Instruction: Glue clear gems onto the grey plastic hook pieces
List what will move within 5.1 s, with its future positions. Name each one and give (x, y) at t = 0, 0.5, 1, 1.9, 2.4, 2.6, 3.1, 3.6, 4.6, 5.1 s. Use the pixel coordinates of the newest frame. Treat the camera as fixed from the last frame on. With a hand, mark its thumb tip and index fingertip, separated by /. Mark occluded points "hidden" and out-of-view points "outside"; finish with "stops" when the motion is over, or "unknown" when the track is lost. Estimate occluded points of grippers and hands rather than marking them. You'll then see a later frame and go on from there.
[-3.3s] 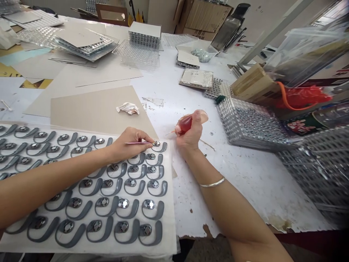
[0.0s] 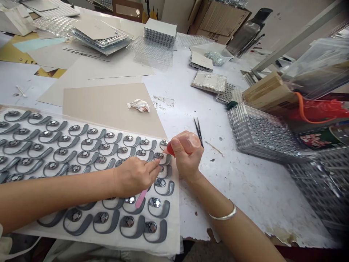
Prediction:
red glue squeeze bottle: (181, 145) (184, 144) (182, 145) (185, 145) (184, 147) (184, 149) stops
pink tweezers: (143, 194) (143, 195) (143, 195) (143, 195) (143, 194) (143, 195) (143, 193) (142, 175) (140, 162) (140, 162)
left hand: (153, 169)/(157, 169) (153, 169)/(158, 169) (153, 169)/(158, 169) (153, 168)/(158, 169) (152, 170)/(159, 169) (153, 170)/(159, 169) (155, 170)/(159, 168) (154, 164)/(158, 164) (153, 161)/(158, 160) (153, 161)/(158, 160)
right hand: (172, 138)/(173, 148) (177, 137)/(176, 149) (174, 138)/(174, 148) (177, 136)/(177, 149) (173, 141)/(174, 151) (172, 144)/(174, 152) (170, 148)/(172, 158) (171, 146)/(174, 155) stops

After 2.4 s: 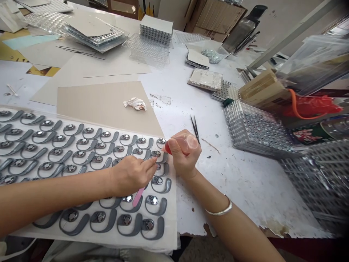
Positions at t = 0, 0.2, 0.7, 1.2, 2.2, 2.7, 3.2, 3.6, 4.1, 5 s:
red glue squeeze bottle: (180, 145) (180, 147) (181, 150) (181, 149) (180, 149) (182, 148) (183, 145) (198, 137) (200, 130) (201, 127)
pink tweezers: (140, 192) (140, 193) (140, 191) (139, 173) (137, 160) (137, 161) (137, 161) (131, 161) (12, 162) (55, 192)
left hand: (149, 168)/(155, 166) (150, 168)/(156, 167) (152, 167)/(156, 166) (151, 162)/(155, 161) (150, 159)/(155, 158) (150, 159)/(155, 158) (150, 159)/(155, 158) (149, 158)/(155, 155) (46, 144)/(39, 136) (90, 169)/(92, 162)
right hand: (169, 139)/(170, 149) (168, 142)/(170, 149) (165, 145)/(168, 155) (167, 144)/(170, 152) (168, 143)/(169, 152) (168, 143)/(169, 152) (171, 139)/(172, 152) (206, 125)/(194, 135) (221, 114)/(198, 123) (215, 110)/(196, 122)

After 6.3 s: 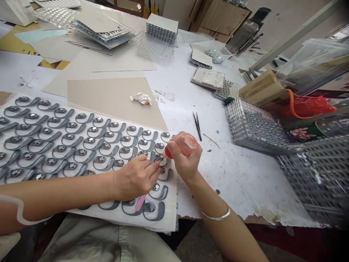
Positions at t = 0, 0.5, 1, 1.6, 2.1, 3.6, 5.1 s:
red glue squeeze bottle: (180, 146) (178, 145) (178, 144) (184, 144) (180, 143) (182, 146) (182, 153)
pink tweezers: (142, 199) (141, 199) (141, 198) (140, 198) (140, 197) (140, 193) (141, 175)
right hand: (168, 141)/(173, 149) (166, 140)/(171, 150) (167, 139)/(171, 149) (176, 136)/(177, 147) (172, 135)/(174, 147) (170, 141)/(173, 151) (168, 147)/(173, 156)

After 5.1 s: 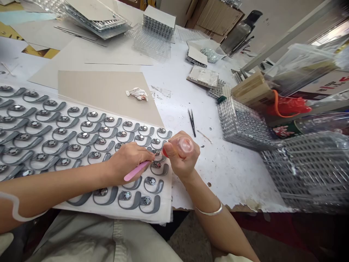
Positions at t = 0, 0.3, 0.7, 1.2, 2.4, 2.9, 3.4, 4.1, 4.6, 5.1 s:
red glue squeeze bottle: (179, 147) (179, 147) (179, 147) (178, 147) (184, 145) (194, 134) (193, 142) (189, 141) (205, 138) (201, 139)
pink tweezers: (137, 170) (137, 162) (137, 160) (137, 158) (135, 157) (128, 148) (131, 146) (124, 116) (42, 135) outside
white sheet of grey hook pieces: (81, 150) (81, 150) (81, 150) (81, 150) (81, 150) (81, 150) (81, 150) (81, 150) (81, 150) (98, 146)
left hand: (151, 161)/(155, 160) (149, 159)/(154, 158) (149, 157)/(154, 158) (151, 157)/(155, 157) (149, 157)/(154, 156) (151, 146)/(152, 142) (151, 143)/(153, 139) (141, 122)/(140, 118) (81, 124)/(81, 114) unknown
right hand: (165, 142)/(170, 151) (165, 142)/(170, 151) (166, 142)/(169, 151) (165, 142)/(168, 150) (179, 136)/(177, 148) (208, 115)/(194, 128) (198, 129)/(182, 138) (185, 128)/(182, 136) (212, 121)/(206, 134) (203, 123)/(200, 133)

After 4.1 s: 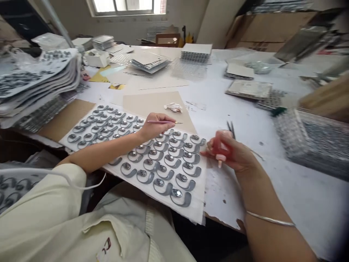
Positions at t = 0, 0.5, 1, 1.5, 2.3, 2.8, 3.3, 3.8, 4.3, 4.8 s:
red glue squeeze bottle: (222, 147) (242, 145) (238, 147) (230, 141) (216, 132) (204, 137) (197, 138) stops
pink tweezers: (162, 122) (121, 127) (82, 129) (54, 130) (168, 167) (163, 178) (162, 183) stops
white sheet of grey hook pieces: (136, 151) (136, 151) (141, 149) (143, 148) (124, 135) stops
left hand: (175, 126)/(174, 124) (139, 122)/(139, 117) unknown
right hand: (217, 133)/(215, 143) (247, 127)/(243, 142) (238, 130)/(236, 141) unknown

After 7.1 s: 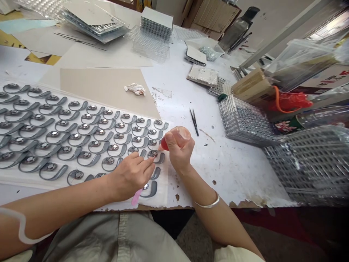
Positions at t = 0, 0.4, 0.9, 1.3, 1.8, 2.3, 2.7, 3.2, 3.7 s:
red glue squeeze bottle: (174, 139) (176, 140) (176, 143) (174, 145) (174, 145) (173, 146) (173, 146) (173, 147) (202, 136)
pink tweezers: (137, 195) (136, 191) (137, 178) (136, 172) (135, 165) (135, 163) (135, 159) stops
left hand: (152, 164)/(152, 167) (151, 165)/(154, 166) (147, 163)/(154, 164) (148, 162)/(153, 163) (147, 160)/(153, 160) (148, 160)/(153, 161) (149, 159)/(153, 158) (149, 159)/(153, 158) (147, 157)/(151, 155)
right hand: (166, 131)/(169, 142) (166, 133)/(169, 142) (163, 138)/(167, 147) (161, 141)/(166, 148) (161, 141)/(166, 148) (161, 141)/(165, 150) (161, 141)/(163, 152) (161, 142)/(163, 150) (215, 123)/(197, 132)

